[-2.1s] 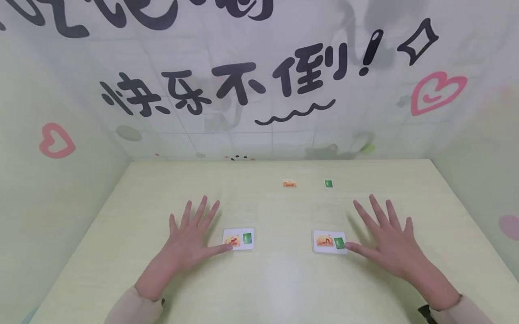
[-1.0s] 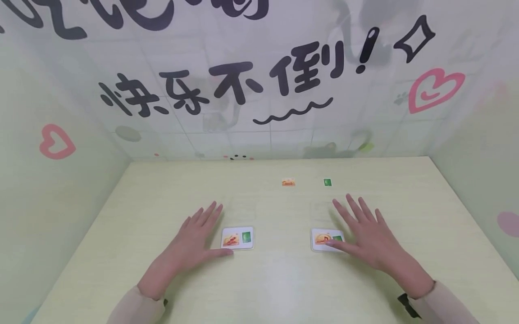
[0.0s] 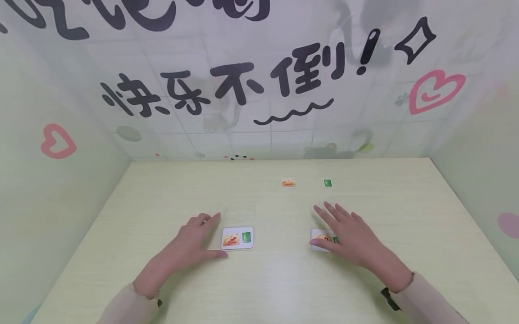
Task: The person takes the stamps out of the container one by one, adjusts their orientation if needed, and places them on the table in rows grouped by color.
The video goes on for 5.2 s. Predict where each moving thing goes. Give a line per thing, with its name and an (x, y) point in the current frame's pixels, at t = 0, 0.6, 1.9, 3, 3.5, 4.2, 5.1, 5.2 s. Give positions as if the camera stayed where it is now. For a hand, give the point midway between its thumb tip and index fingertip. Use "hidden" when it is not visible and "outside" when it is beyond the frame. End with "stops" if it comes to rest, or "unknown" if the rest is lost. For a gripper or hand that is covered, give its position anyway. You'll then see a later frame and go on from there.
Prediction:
right hand: (306, 223) (292, 224) (260, 225) (241, 235) (233, 235) (230, 238) stops

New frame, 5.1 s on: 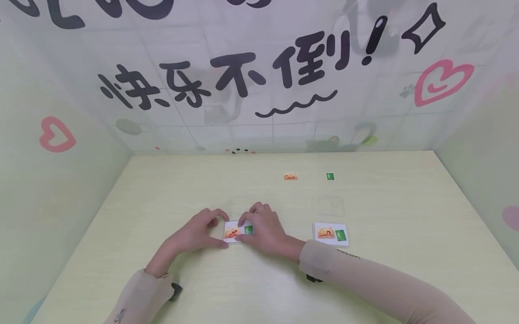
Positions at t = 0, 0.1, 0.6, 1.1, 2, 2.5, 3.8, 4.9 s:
orange stamp: (233, 232) (233, 232) (234, 231) (236, 228) (240, 223) (244, 220) (253, 208) (261, 196)
right hand: (231, 233) (231, 233) (232, 233) (234, 230) (238, 224) (241, 222) (251, 209) (259, 197)

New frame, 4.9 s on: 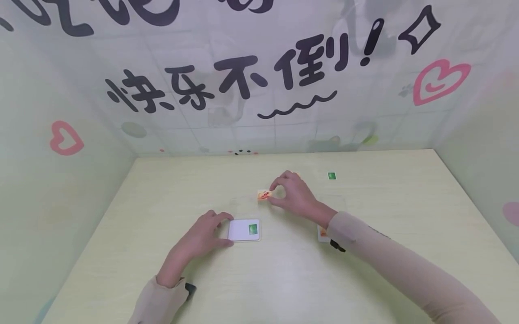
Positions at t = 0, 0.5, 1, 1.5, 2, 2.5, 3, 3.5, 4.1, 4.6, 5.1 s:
orange stamp: (264, 195) (268, 192) (271, 187) (273, 185) (275, 182) (276, 181) (277, 179) stops
right hand: (262, 197) (266, 194) (269, 189) (271, 186) (272, 183) (273, 182) (274, 180) (274, 179) (275, 178) (276, 179) (274, 183)

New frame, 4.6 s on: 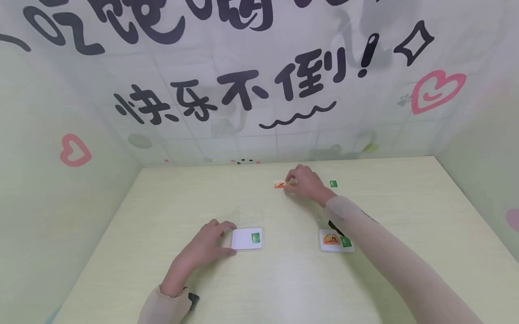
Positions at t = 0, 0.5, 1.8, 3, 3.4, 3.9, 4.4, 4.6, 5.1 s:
right hand: (278, 186) (276, 191) (262, 218) (251, 235) stops

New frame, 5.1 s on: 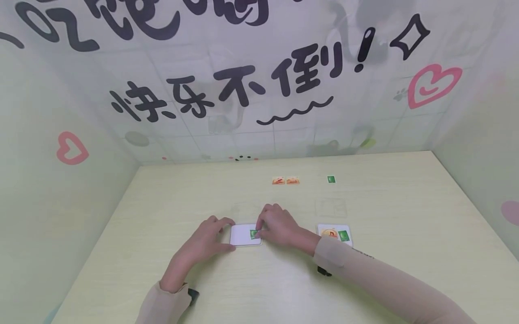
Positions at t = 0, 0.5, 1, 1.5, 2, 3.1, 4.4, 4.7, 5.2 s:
green stamp: (255, 234) (253, 234) (254, 230) (256, 226) (260, 219) (280, 206) (294, 194) (298, 191) (304, 186)
right hand: (250, 235) (249, 235) (250, 232) (252, 228) (256, 221) (275, 206) (290, 194) (293, 192) (299, 187)

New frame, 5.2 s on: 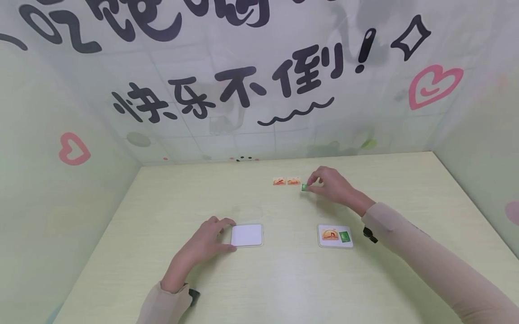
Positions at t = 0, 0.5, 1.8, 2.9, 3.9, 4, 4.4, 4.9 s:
green stamp: (305, 187) (310, 185) (318, 182) stops
right hand: (300, 188) (304, 185) (313, 183) (314, 180) stops

